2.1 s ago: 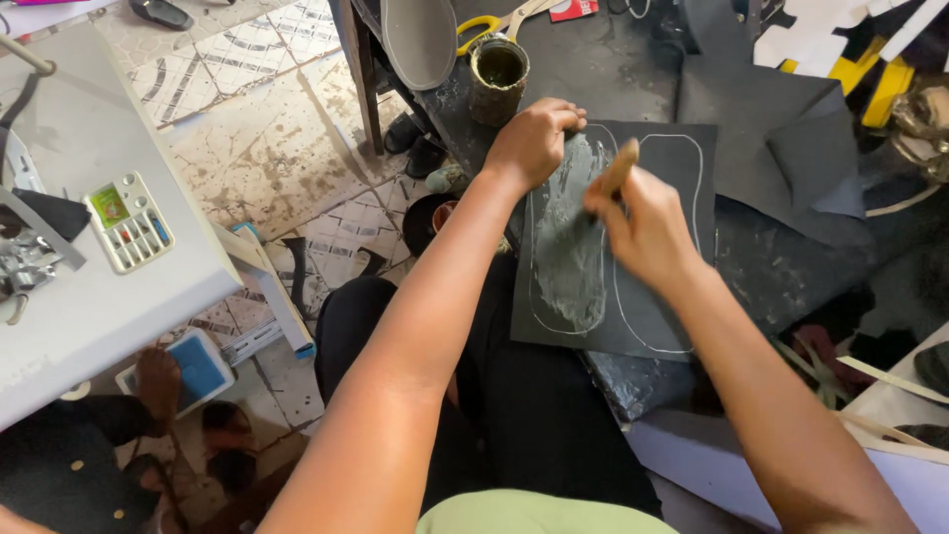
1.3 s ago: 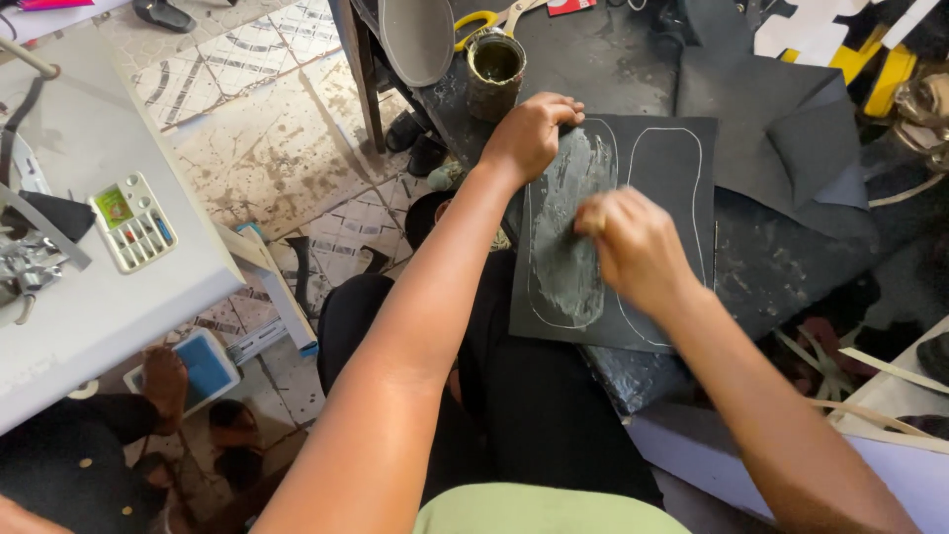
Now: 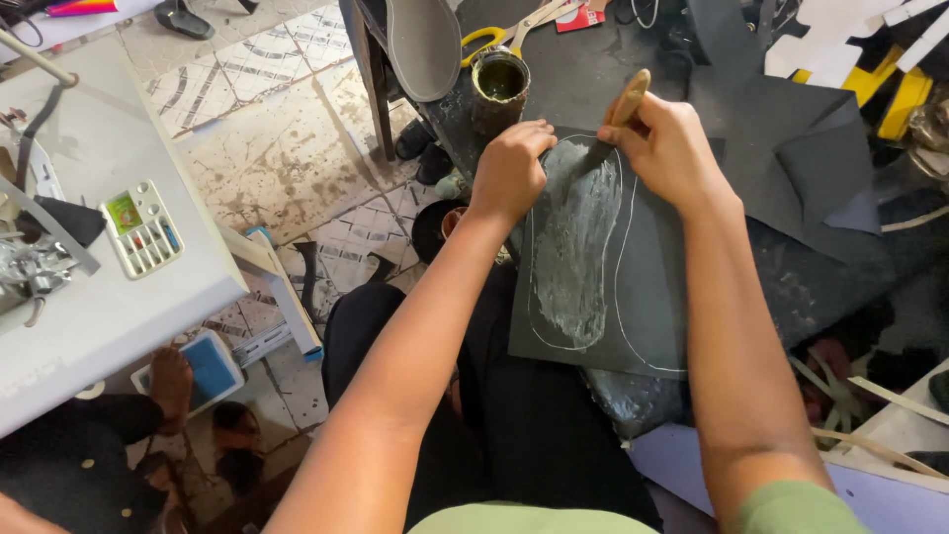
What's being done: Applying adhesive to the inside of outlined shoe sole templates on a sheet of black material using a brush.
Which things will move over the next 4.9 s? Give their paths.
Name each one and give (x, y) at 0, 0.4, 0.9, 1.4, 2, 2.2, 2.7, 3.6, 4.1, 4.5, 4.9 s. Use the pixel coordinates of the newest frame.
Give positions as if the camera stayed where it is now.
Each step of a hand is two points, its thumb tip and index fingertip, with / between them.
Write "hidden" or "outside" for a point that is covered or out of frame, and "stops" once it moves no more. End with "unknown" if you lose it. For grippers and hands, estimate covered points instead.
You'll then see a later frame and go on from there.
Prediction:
wooden-handled glue brush: (618, 117) (628, 136) (630, 132) (641, 123) (656, 141) (657, 126) (654, 101) (659, 117) (631, 102) (615, 92) (699, 56)
right hand: (603, 130)/(615, 119) (616, 150)/(619, 142) (617, 145)/(622, 132) (620, 136)/(635, 128) (633, 143)/(656, 144) (636, 126)/(660, 125) (636, 100)/(661, 98) (634, 119)/(658, 121) (612, 99)/(634, 98) (599, 92)/(621, 91) (719, 44)/(692, 57)

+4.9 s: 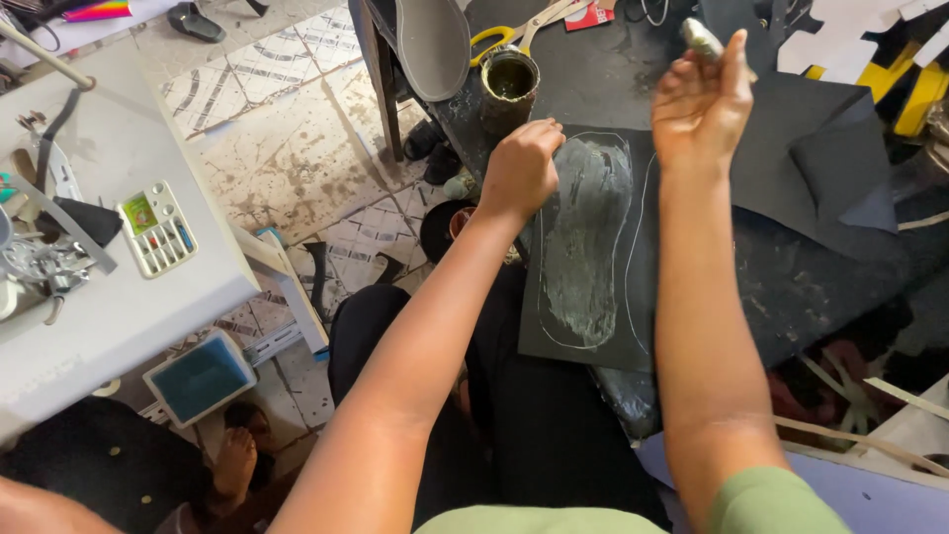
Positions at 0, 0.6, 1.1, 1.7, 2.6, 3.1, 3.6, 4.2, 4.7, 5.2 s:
wooden-handled glue brush: (715, 52) (691, 45) (670, 58) (582, 93) (562, 103) (567, 107) (566, 107) (595, 82) (612, 74) (710, 91)
open tin can of glue: (507, 90) (517, 88) (533, 88) (530, 98) (536, 98) (543, 99) (546, 95) (548, 87) (530, 61) (601, 37)
left hand: (546, 149)/(560, 136) (548, 102)/(499, 90) (543, 112)/(508, 71) (541, 114)/(508, 74) (534, 125)/(515, 88) (536, 127)/(521, 86) (538, 126)/(525, 82) (540, 122)/(521, 77) (540, 110)/(500, 59) (599, 120)/(570, 56)
right hand: (735, 39)/(707, 53) (688, 35)/(686, 27) (665, 55)/(684, 41) (571, 91)/(590, 75) (547, 114)/(553, 93) (552, 116)/(555, 102) (552, 117)/(558, 100) (585, 78)/(600, 76) (617, 53)/(634, 65) (719, 75)/(732, 78)

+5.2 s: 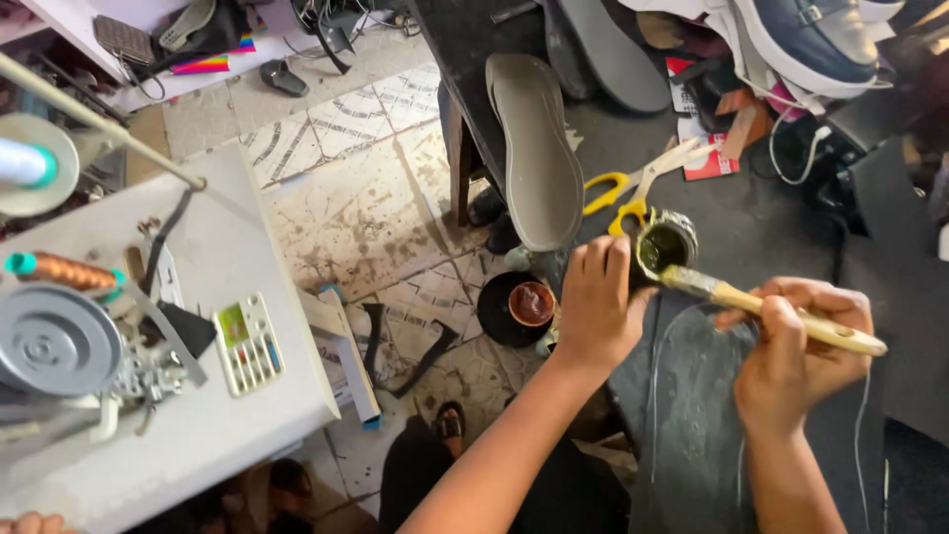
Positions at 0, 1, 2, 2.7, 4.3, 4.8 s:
wooden-handled glue brush: (771, 311) (823, 224) (808, 93) (845, 178) (914, 340) hidden
open tin can of glue: (661, 251) (653, 226) (721, 13) stops
left hand: (649, 286)/(622, 232) (628, 265)/(606, 221) outside (556, 4)/outside (480, 204)/(479, 193) (471, 208)/(471, 200)
right hand: (780, 297)/(795, 304) (861, 269)/(856, 256) (807, 137)/(790, 113) (831, 202)/(796, 189) (885, 325)/(870, 343) unknown

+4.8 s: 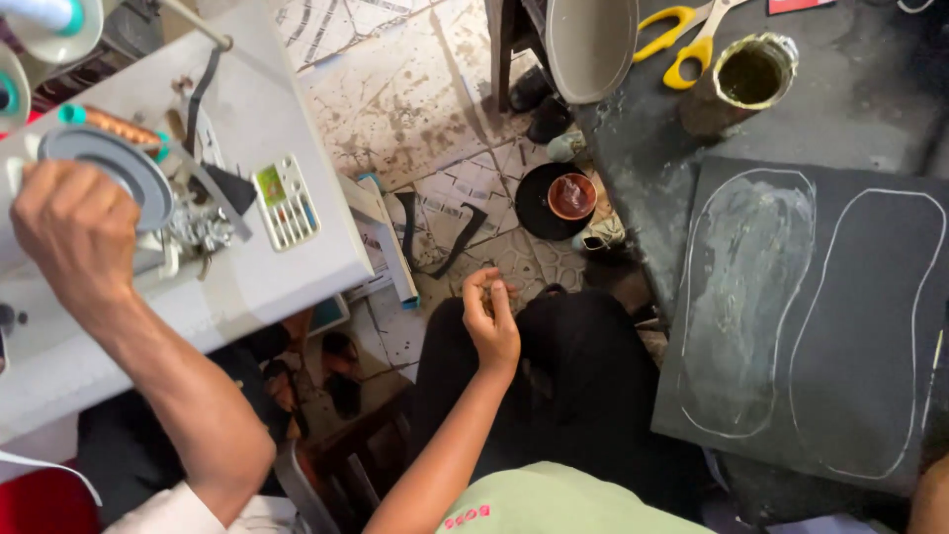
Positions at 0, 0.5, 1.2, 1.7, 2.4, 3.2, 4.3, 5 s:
wooden-handled glue brush: hidden hidden (914, 372) (912, 390) (913, 387) (661, 279) (633, 275) (685, 242)
open tin can of glue: (740, 85) (740, 85) (589, 216) (597, 232) (608, 262) (606, 259) (609, 255) (603, 239)
left hand: (498, 282)/(498, 272) (518, 274)/(504, 256) (597, 205)/(554, 163) (602, 215)/(562, 176) (601, 240)/(587, 199) (595, 240)/(588, 203) (591, 241)/(594, 203) (590, 233)/(582, 197)

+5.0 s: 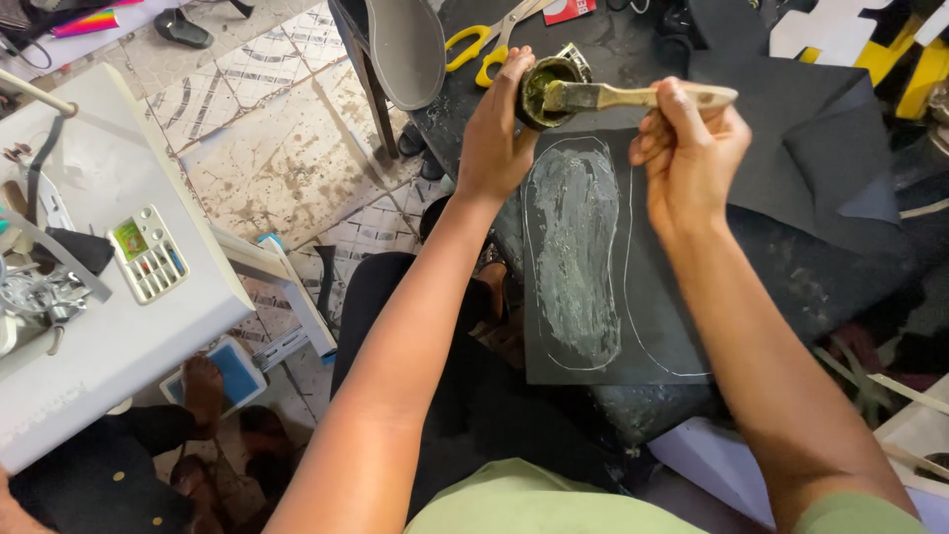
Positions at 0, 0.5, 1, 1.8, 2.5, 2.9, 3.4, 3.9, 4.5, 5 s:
wooden-handled glue brush: (638, 96) (616, 83) (678, 143) (786, 249) (794, 264) (696, 283) (684, 208) (731, 276) (710, 195) (672, 173)
open tin can of glue: (550, 93) (556, 90) (535, 75) (543, 102) stops
black sheet with two sole outlines: (626, 257) (626, 257) (626, 257) (626, 257) (616, 254) (612, 247) stops
left hand: (542, 115)/(530, 58) (550, 118)/(535, 53) (568, 117)/(503, 61) (520, 308)/(514, 300) (541, 361)/(548, 357) (587, 366)/(588, 389) (585, 371)/(593, 437) (653, 414)/(651, 390) stops
right hand: (661, 87)/(656, 93) (668, 90)/(654, 102) outside (820, 241)/(794, 248) (746, 259)/(743, 247) (660, 305)/(667, 294) (649, 243)/(662, 227) (674, 306)/(682, 290) (658, 227)/(672, 218) (651, 197)/(665, 191)

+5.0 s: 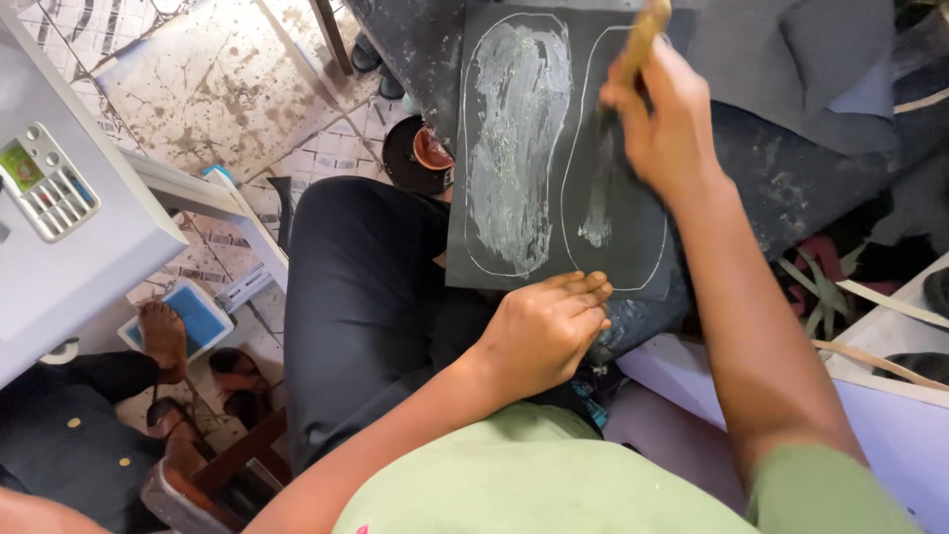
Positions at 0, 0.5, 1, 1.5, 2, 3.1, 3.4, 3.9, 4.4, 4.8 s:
wooden-handled glue brush: (630, 62) (628, 191) (608, 214) (612, 158) (616, 82) (622, 168) (766, 147) (672, 124) (666, 269) (852, 153)
right hand: (609, 93)/(622, 84) (603, 209)/(609, 192) (588, 223)/(598, 210) (588, 180)/(597, 174) (595, 123)/(604, 107) (603, 206)/(610, 191) (708, 161)/(716, 142) (653, 127)/(659, 89) (665, 281)/(641, 261) (821, 202)/(803, 174)

